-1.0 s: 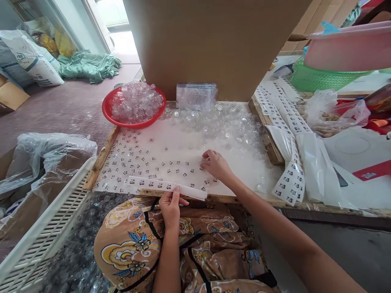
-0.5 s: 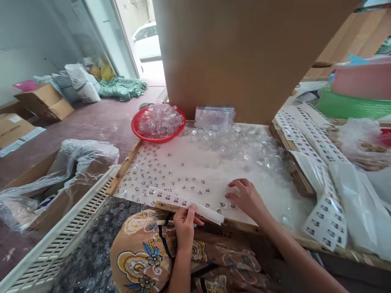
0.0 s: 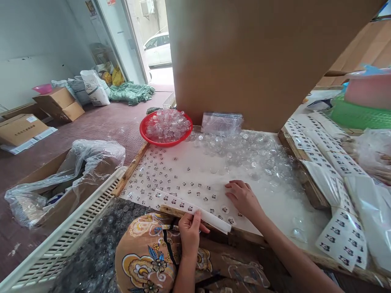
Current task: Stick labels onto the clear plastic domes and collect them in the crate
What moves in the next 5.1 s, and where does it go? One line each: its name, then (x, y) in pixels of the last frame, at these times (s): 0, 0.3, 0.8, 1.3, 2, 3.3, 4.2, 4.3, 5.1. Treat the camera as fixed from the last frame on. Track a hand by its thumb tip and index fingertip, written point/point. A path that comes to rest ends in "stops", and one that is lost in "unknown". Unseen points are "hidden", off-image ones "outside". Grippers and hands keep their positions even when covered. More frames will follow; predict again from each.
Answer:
right hand: (229, 190)/(226, 187) (235, 190)/(232, 191) (209, 214)/(209, 216) (212, 214)/(207, 216) (219, 214)/(214, 203) (242, 185)/(246, 189) (219, 184)/(219, 185) (219, 184)/(220, 185) (220, 182)/(218, 177)

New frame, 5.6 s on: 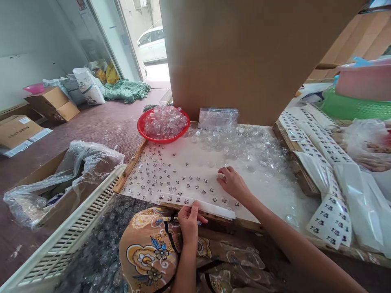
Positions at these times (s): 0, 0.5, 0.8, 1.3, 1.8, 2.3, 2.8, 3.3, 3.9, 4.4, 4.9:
right hand: (220, 178)/(219, 173) (231, 183)/(230, 179) (239, 184)/(234, 183) (233, 184)/(233, 182) (205, 205)/(204, 205) (207, 205)/(206, 204) (205, 203)/(203, 204) (237, 178)/(242, 182) (238, 182)/(240, 183) (209, 198)/(209, 193) (204, 204)/(202, 206)

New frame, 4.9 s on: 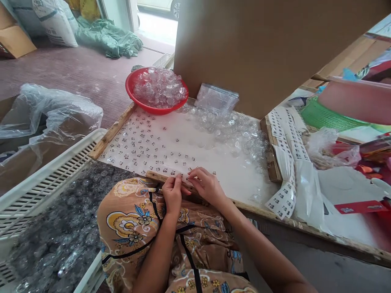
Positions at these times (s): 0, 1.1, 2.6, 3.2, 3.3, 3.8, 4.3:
narrow white label backing strip: (185, 179) (192, 182) (198, 186) (201, 188) (201, 188) (203, 190) (204, 192)
right hand: (192, 179)/(189, 181) (208, 157)/(208, 158) (203, 160)/(205, 162) (207, 156)/(209, 159) (206, 158)/(208, 159) (209, 150)/(207, 147) (207, 152)/(208, 151)

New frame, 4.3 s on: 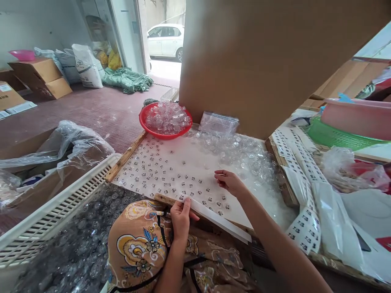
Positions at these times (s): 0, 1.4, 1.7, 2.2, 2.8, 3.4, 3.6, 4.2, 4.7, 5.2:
narrow white label backing strip: (213, 216) (216, 220) (218, 222) (217, 223) (218, 229) (215, 223) (215, 224) (214, 224) (215, 221) (217, 255)
left hand: (189, 198)/(191, 207) (188, 197)/(190, 209) (188, 197)/(191, 209) (188, 197)/(191, 209) (189, 197)/(192, 209) (190, 198)/(192, 208) (190, 198)/(192, 208) (190, 198)/(192, 208) (188, 200)/(189, 204) (198, 210)/(196, 209)
right hand: (214, 175)/(215, 174) (215, 181)/(217, 182) (221, 173)/(224, 175) (220, 177)/(222, 178) (194, 197)/(193, 196) (216, 177)/(218, 179) (217, 179)/(218, 181) (215, 181)/(217, 183) (216, 185)/(214, 183) (212, 245)/(212, 245)

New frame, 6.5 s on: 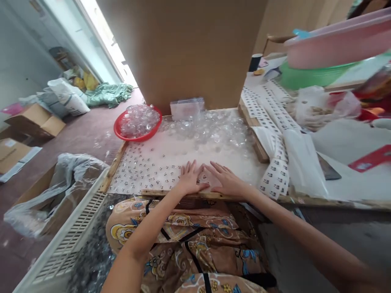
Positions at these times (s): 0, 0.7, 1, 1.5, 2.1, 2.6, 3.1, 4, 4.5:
batch of labelled clear plastic domes: (154, 171) (144, 171) (140, 173) (141, 164) (141, 172) (138, 195) (111, 223) stops
left hand: (209, 186)/(203, 165) (142, 189)/(144, 176) (117, 212)/(120, 200) (111, 195)/(115, 194) (138, 148)/(136, 143) (126, 178)/(129, 169) (110, 239)/(112, 226) (127, 229)/(126, 217) (149, 215)/(143, 203)
right hand: (210, 188)/(204, 166) (146, 188)/(142, 175) (114, 209)/(111, 201) (157, 168)/(155, 158) (146, 158)/(149, 148) (125, 189)/(126, 177) (133, 190)/(128, 188) (142, 157)/(141, 150) (126, 189)/(121, 175)

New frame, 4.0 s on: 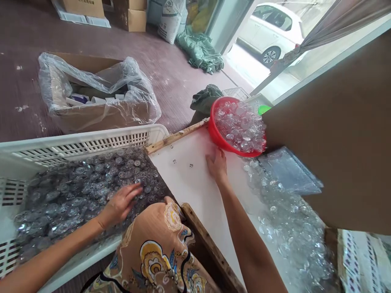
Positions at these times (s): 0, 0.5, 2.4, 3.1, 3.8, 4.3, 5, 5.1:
left hand: (133, 200)/(143, 190) (153, 201)/(158, 185) unknown
right hand: (208, 154)/(213, 146) (171, 169)/(177, 149) outside outside outside outside outside outside

